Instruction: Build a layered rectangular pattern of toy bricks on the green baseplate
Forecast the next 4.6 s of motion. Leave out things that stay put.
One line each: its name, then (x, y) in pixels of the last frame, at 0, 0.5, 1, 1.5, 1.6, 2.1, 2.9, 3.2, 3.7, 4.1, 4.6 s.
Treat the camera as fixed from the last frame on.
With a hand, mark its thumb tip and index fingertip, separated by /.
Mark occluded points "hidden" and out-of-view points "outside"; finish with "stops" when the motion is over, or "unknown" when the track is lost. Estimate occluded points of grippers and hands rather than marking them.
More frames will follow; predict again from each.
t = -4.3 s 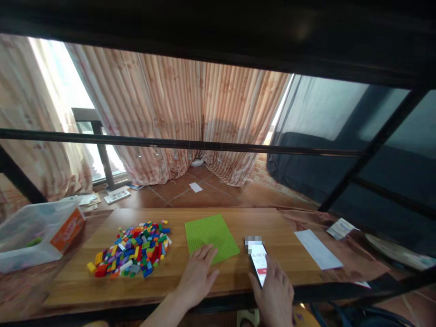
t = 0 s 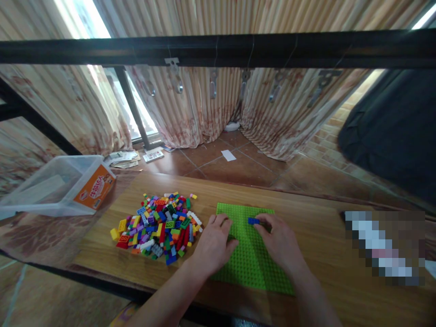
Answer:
blue brick: (253, 221) (237, 224) (236, 224) (238, 224) (238, 224) (238, 224) stops
left hand: (236, 242)/(233, 225) (234, 246)/(232, 219) (232, 246)/(233, 222) (233, 247)/(237, 225) (233, 247)/(237, 224) (236, 241)/(238, 225) (228, 230)/(237, 224) (222, 223)/(228, 216) (210, 219)/(215, 214) (187, 228)/(195, 218) (194, 217)/(201, 211)
right hand: (257, 223)/(254, 220) (242, 227)/(239, 222) (241, 226)/(237, 223) (242, 226)/(239, 223) (242, 226)/(238, 223) (242, 225)/(238, 224) (244, 223)/(242, 219) (240, 221)/(240, 219) (235, 225)/(235, 225) (236, 222)/(237, 220) (243, 217)/(241, 216)

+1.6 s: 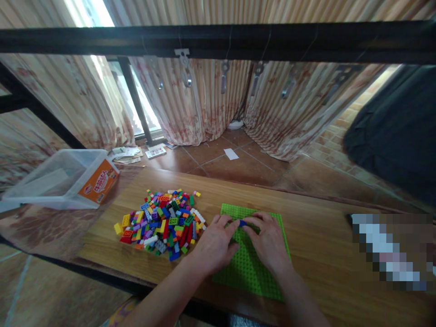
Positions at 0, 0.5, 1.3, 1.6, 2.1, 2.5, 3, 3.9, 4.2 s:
dark green brick: hidden hidden hidden hidden hidden hidden (193, 212) (246, 220) (249, 218)
left hand: (237, 246)/(240, 223) (240, 240)/(242, 224) (232, 229)/(240, 222) (226, 221)/(232, 214) (214, 216)/(219, 211) (190, 225)/(199, 215) (198, 214)/(206, 208) (226, 223)/(232, 215) (186, 216)/(196, 211)
right hand: (246, 225)/(242, 221) (246, 224)/(242, 222) (248, 222)/(246, 218) (245, 219)/(243, 217) (238, 223)/(239, 223) (240, 220)/(240, 219) (248, 215)/(245, 214) (248, 225)/(248, 220) (250, 223)/(251, 218)

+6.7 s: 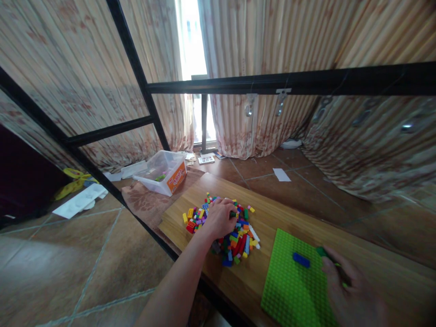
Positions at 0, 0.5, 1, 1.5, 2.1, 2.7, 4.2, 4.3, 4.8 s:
dark green brick: (322, 252) (322, 252) (318, 253) (316, 252) (316, 251) (326, 263) hidden hidden hidden
small light purple brick: hidden hidden hidden (209, 225) (208, 219) (289, 251) (313, 263) stops
left hand: (234, 218)/(238, 216) (210, 202)/(216, 199) (199, 221)/(201, 216) (208, 237)/(209, 233) (207, 227)/(210, 228) (288, 252)/(292, 252) (300, 269)/(315, 259) (300, 274)/(317, 260) (299, 274)/(312, 261)
right hand: (324, 262)/(322, 251) (324, 264)/(324, 253) (320, 263)/(320, 253) (318, 263)/(317, 252) (319, 260)/(317, 250) (333, 271)/(325, 261) (319, 268)/(310, 259) stops

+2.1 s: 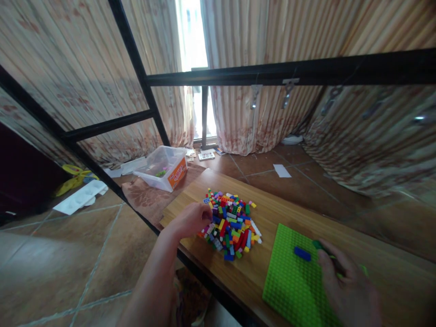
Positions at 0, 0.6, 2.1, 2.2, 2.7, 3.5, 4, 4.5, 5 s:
dark green brick: (317, 245) (327, 256) hidden hidden hidden (329, 264) (339, 259) (376, 264) (340, 270)
small light purple brick: (210, 214) (291, 245) (314, 257) stops
left hand: (208, 222)/(211, 223) (289, 246)/(294, 246) (301, 263)/(315, 253) (301, 267)/(318, 254) (300, 267)/(312, 254) (304, 265)/(316, 256) (302, 258)/(308, 241) (299, 254)/(304, 244) (303, 257)/(310, 256)
right hand: (320, 254)/(318, 244) (334, 264)/(326, 255) (319, 261)/(310, 253) (320, 262)/(310, 253) (321, 260)/(310, 253) (334, 270)/(326, 259) (343, 265)/(334, 255) (383, 260)/(361, 254) (324, 257)/(314, 254)

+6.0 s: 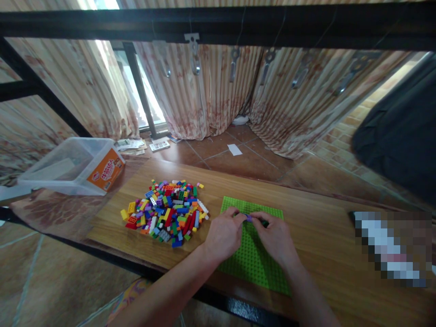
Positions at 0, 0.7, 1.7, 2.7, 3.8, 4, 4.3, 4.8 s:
left hand: (241, 223)/(248, 219) (243, 226)/(247, 222) (242, 225)/(247, 221) (235, 218)/(239, 216) stops
right hand: (253, 217)/(247, 217) (253, 217)/(247, 217) (254, 216)/(248, 217) (250, 219)/(246, 218) (259, 218)/(252, 216) (258, 222)/(252, 216) stops

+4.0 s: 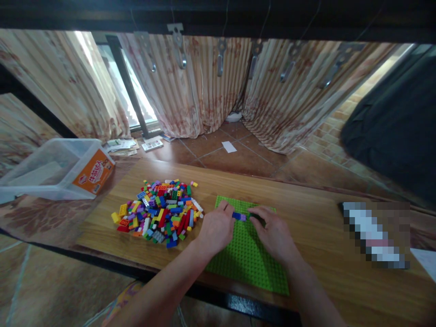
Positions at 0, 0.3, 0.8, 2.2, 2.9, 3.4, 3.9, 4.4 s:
left hand: (232, 219)/(233, 215) (233, 219)/(233, 216) (232, 219)/(233, 217) (240, 220)/(245, 219) (245, 225)/(247, 224) (244, 225)/(246, 223) (242, 224)/(245, 223) (236, 218)/(242, 216)

